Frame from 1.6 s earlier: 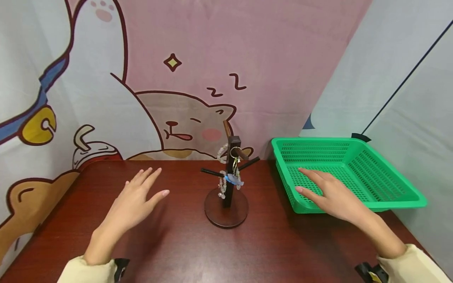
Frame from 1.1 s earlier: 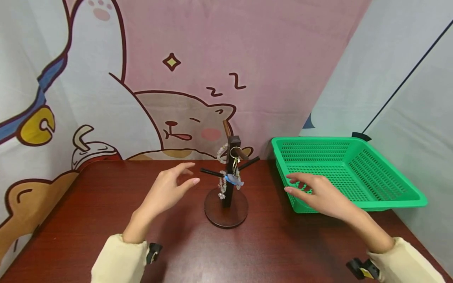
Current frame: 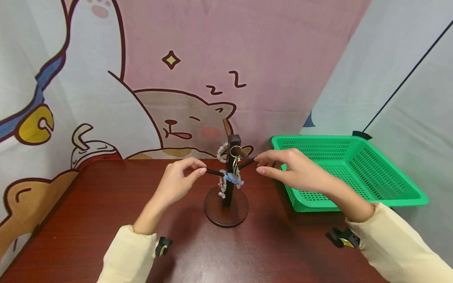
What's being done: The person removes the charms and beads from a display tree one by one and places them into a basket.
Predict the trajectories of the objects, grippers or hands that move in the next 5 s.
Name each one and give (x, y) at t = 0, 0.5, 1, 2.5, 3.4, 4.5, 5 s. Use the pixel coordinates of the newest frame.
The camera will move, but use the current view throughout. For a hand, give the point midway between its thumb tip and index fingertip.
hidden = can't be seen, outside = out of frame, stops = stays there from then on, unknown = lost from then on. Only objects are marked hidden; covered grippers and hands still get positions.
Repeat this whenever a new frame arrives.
keychain with blue charm: (235, 167) (235, 167) (235, 168) (245, 179) (298, 172) hidden hidden
right hand: (261, 167) (251, 157) (247, 156) (263, 168) (315, 164) (321, 184) (304, 176)

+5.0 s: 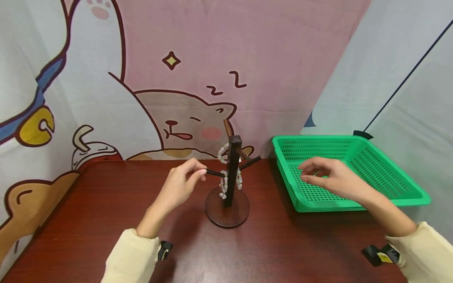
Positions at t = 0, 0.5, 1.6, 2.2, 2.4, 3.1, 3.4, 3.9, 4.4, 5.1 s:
pale bead bracelet with white charm: (239, 179) (239, 179) (239, 179) (239, 179) (239, 179) (242, 177) (243, 176) (248, 173) (256, 170) (263, 164)
right hand: (306, 176) (280, 181) (245, 185) (244, 185) (246, 184) (250, 180) (252, 180) (259, 176) (268, 173) (277, 169)

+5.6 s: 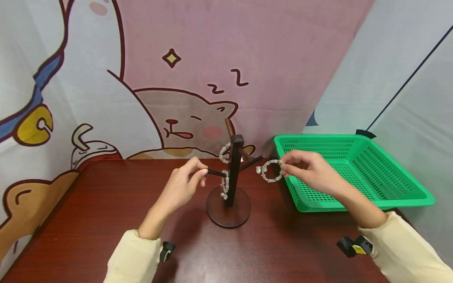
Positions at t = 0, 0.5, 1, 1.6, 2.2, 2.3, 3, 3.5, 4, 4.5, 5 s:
pale bead bracelet with white charm: (271, 171) (288, 173) (312, 181) (321, 191) hidden hidden hidden hidden hidden hidden hidden
right hand: (287, 169) (304, 171) (325, 176) (334, 185) (333, 189) (332, 186) (306, 177) (284, 171) (268, 162) stops

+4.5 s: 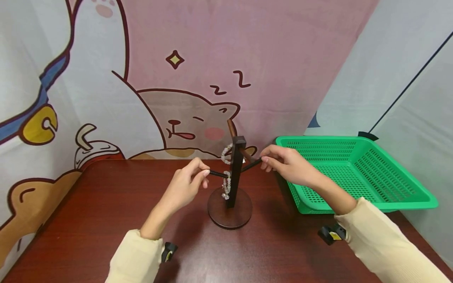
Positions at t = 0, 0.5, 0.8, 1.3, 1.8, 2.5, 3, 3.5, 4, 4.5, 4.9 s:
left hand: (213, 172) (213, 171) (212, 167) (214, 158) (216, 155) (214, 149) (219, 158) (216, 155) (218, 153) (215, 149) (212, 146)
right hand: (265, 161) (267, 163) (268, 167) (266, 175) (258, 182) (258, 182) (257, 182) (258, 182) (257, 182) (257, 186) (256, 186)

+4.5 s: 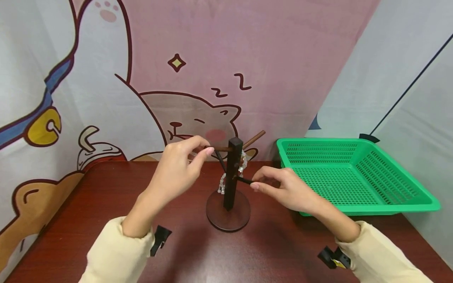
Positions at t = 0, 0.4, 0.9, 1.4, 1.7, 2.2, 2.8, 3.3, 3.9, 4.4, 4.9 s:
pale bead bracelet with dangling charm: (243, 162) (243, 162) (243, 162) (243, 162) (241, 162) (240, 163) (243, 160) (248, 158) (252, 156) (258, 154) (264, 153)
left hand: (217, 151) (213, 148) (211, 144) stops
right hand: (258, 188) (258, 187) (259, 183) (251, 173) (247, 171) (245, 170) (250, 169) (260, 169) (264, 168) (271, 167) (276, 165)

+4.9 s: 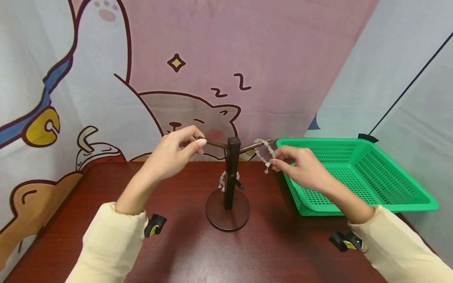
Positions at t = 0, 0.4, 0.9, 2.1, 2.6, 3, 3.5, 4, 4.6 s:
pale bead bracelet with dangling charm: (265, 153) (269, 151) (273, 151) (283, 162) (297, 172) (311, 181) (324, 192) (327, 198) (313, 198)
right hand: (276, 165) (281, 163) (286, 162) (299, 164) (313, 173) (328, 181) (341, 190) (342, 197) (340, 183)

